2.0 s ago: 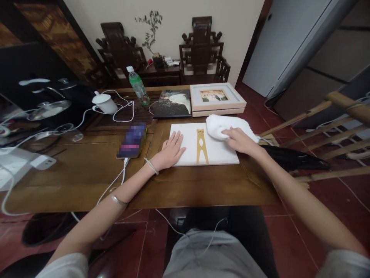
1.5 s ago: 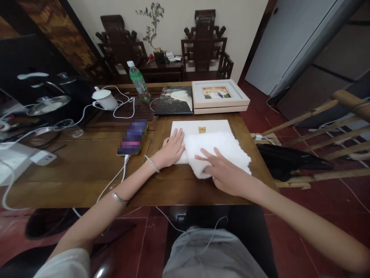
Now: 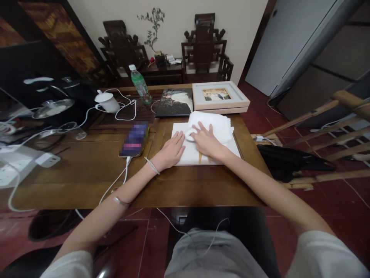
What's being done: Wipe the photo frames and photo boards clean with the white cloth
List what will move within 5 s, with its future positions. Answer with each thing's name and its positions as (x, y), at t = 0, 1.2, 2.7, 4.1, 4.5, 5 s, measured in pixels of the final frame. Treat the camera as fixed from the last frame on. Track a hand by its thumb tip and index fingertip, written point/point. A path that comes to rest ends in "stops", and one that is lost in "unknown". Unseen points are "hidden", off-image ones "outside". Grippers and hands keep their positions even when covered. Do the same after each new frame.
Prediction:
white folded cloth: (210, 128) (200, 160) (245, 152) (277, 188) (274, 133) (242, 153)
white photo board with couple portrait: (203, 143) (203, 143) (203, 143) (218, 163) (198, 166) (167, 154)
left hand: (184, 147)/(185, 136) (171, 128)/(177, 126) (184, 143)/(178, 132) (198, 185)/(199, 168) (180, 194)/(180, 184) (161, 174)/(160, 163)
right hand: (200, 140)/(191, 135) (196, 180)/(188, 185) (251, 175)/(233, 175) (250, 141)/(243, 142) (276, 132)/(277, 133) (211, 141)/(208, 145)

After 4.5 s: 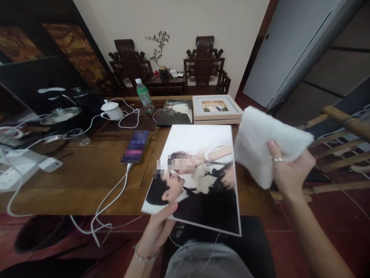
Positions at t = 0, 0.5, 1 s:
white folded cloth: (267, 144) (237, 163) (232, 156)
white photo board with couple portrait: (195, 174) (167, 161) (164, 163)
left hand: (177, 201)/(178, 191) (160, 181)/(159, 170) (154, 181)/(152, 168)
right hand: (267, 144)/(268, 145) (208, 150)/(206, 154) (179, 127)/(180, 118)

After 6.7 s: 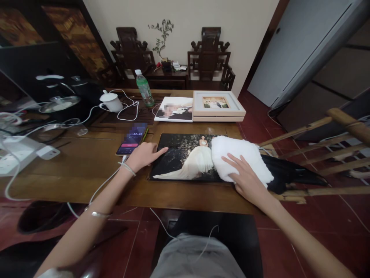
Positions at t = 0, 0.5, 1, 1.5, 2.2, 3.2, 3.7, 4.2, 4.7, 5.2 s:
white folded cloth: (240, 159) (232, 159) (225, 136) (228, 154) (236, 173) (233, 176) (222, 128) (229, 173) (226, 131) (228, 169)
left hand: (169, 151)/(155, 155) (174, 168)/(170, 152) (175, 162)/(178, 150) (173, 158)/(175, 148) (170, 157)/(175, 149) (167, 155)/(170, 144) (167, 153)/(171, 143) stops
right hand: (240, 178)/(227, 180) (234, 178)/(223, 181) (226, 152)/(213, 151) (230, 171)/(217, 171) (238, 192)/(228, 199) (236, 197)/(223, 200) (219, 139)/(207, 135) (232, 194)/(219, 197) (224, 145)/(211, 140) (231, 190)/(216, 192)

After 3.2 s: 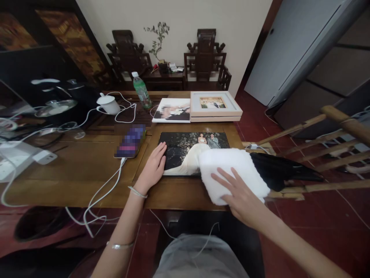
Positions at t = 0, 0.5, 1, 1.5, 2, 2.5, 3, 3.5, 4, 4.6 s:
white folded cloth: (231, 175) (219, 128) (228, 172) (223, 130) (226, 168) (217, 130) (219, 160) (211, 128) (213, 170) (204, 135)
right hand: (235, 196)/(222, 199) (217, 139)/(205, 135) (231, 193)/(218, 196) (222, 145)/(209, 140) (230, 189)/(215, 191) (214, 143)/(202, 139) (220, 181)/(205, 181) (210, 140)/(198, 137) (215, 190)/(200, 191) (199, 149)/(187, 146)

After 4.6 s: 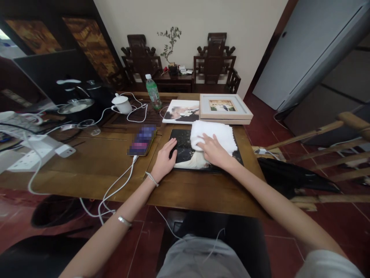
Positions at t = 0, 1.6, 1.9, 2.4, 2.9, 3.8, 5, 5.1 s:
white folded cloth: (213, 137) (224, 143) (188, 150) (216, 139) (205, 130) (232, 133) (227, 130) (230, 135)
left hand: (177, 150)/(180, 142) (177, 149)/(180, 140) (163, 144)/(169, 133) (179, 151)/(181, 142) stops
right hand: (208, 151)/(196, 147) (218, 157)/(205, 152) (187, 167)/(177, 170) (211, 151)/(198, 148) (203, 140)/(191, 137) (232, 150)/(219, 146) (226, 142)/(214, 138) (229, 149)/(216, 146)

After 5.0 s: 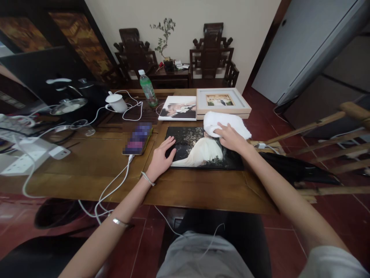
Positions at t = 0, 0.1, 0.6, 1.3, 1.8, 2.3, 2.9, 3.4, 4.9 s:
white folded cloth: (225, 125) (229, 130) (230, 157) (236, 157) (226, 131) (222, 163) (218, 127) (213, 158) (203, 130)
right hand: (224, 138)/(212, 134) (228, 145)/(214, 142) (233, 177)/(217, 176) (234, 178)/(219, 175) (224, 146)/(211, 142) (216, 184)/(203, 181) (215, 140)/(204, 136) (214, 176)/(199, 176) (199, 143)/(188, 140)

